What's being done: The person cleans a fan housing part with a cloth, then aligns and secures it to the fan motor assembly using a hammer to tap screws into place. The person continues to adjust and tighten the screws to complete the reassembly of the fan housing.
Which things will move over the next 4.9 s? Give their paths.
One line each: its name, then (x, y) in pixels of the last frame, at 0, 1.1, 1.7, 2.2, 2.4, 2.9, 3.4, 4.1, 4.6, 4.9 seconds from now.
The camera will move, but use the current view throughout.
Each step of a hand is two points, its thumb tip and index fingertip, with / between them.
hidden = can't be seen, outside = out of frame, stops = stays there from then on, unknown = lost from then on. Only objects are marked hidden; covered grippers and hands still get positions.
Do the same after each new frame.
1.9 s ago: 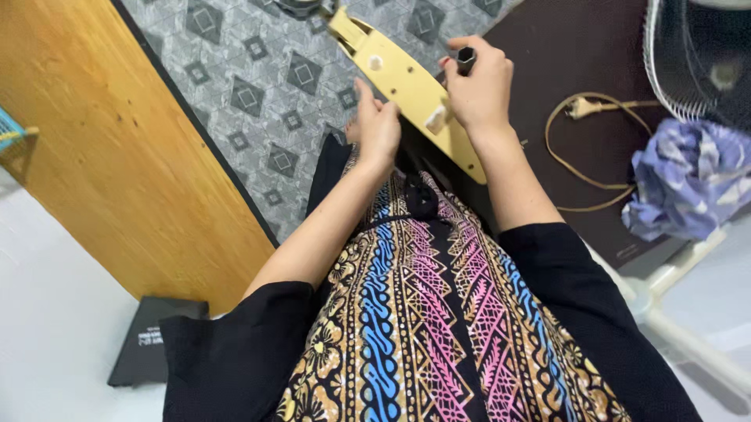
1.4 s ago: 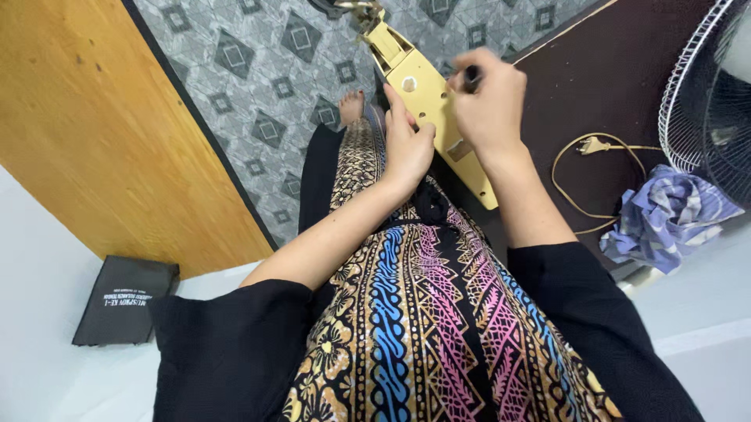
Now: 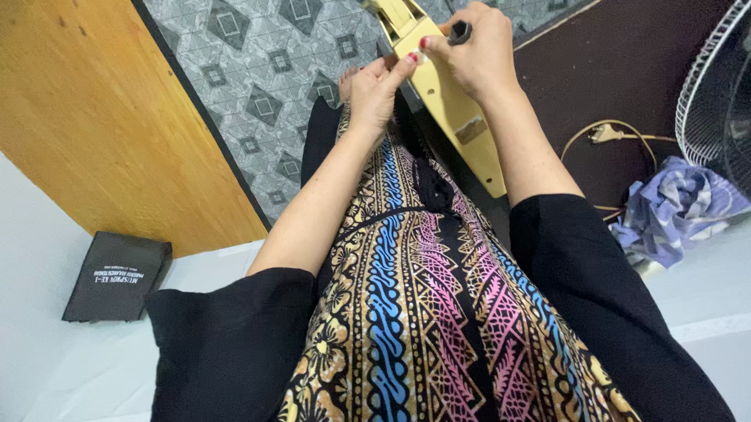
standing fan with yellow housing and white pole: (464, 123) (465, 103) (478, 105) (481, 115) (481, 120) (484, 108) (488, 110) (496, 124) (517, 129) (542, 141)
small metal hammer with thin shaft: (459, 33) (555, 161) (565, 185) (564, 184) (569, 189) (563, 195) (601, 196) (587, 193) (614, 220) (634, 227)
left hand: (411, 59)/(413, 53) (414, 52)/(408, 65) (483, 167)/(522, 127) (496, 172)/(532, 135) (501, 164)/(535, 132) (497, 169)/(537, 130) (494, 162)/(536, 126) (497, 170)/(529, 140) (511, 176)/(543, 141) (518, 186)/(584, 145)
right hand: (424, 42)/(443, 30) (488, 187)/(538, 147) (509, 190)/(563, 157) (508, 187)/(556, 156) (525, 187)/(573, 163) (540, 187)/(558, 172) (593, 175)/(600, 172) (574, 170)/(577, 171) (601, 193)/(597, 192) (617, 201)/(620, 199)

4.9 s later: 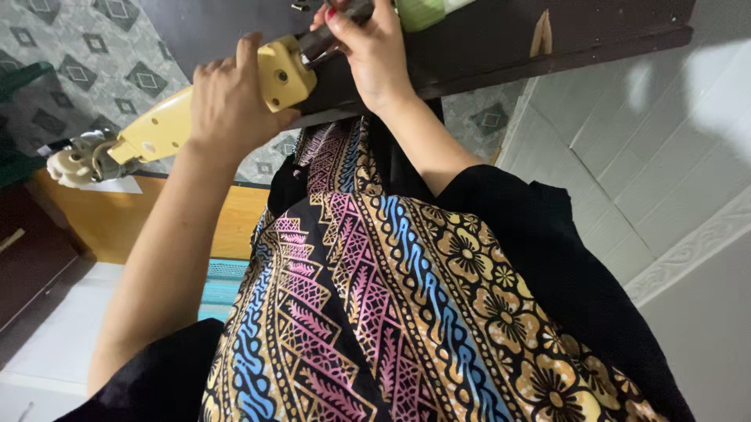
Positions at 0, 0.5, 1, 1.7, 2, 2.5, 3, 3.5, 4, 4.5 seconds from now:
standing fan with yellow housing and white pole: (205, 103) (195, 95) (183, 92) (181, 102) (211, 112) (209, 111) (207, 108) (206, 113) (203, 110) (201, 116)
small metal hammer with thin shaft: (332, 29) (308, 26) outside outside outside outside outside outside outside hidden
left hand: (293, 115)/(255, 40) (289, 101)/(261, 45) (279, 110)/(248, 50) (244, 134)/(208, 85) (253, 128)/(240, 75) (260, 124)/(242, 71) (258, 128)/(239, 67) (262, 130)/(238, 70) (276, 119)/(235, 64) (277, 124)/(232, 69)
right hand: (334, 16)/(338, 8) (304, 43)/(309, 0) outside (283, 77)/(265, 35) (307, 127)/(286, 66) (305, 123)/(284, 61) (304, 124)/(282, 61) (304, 128)/(292, 63) (305, 131)/(291, 65) (311, 129)/(286, 55)

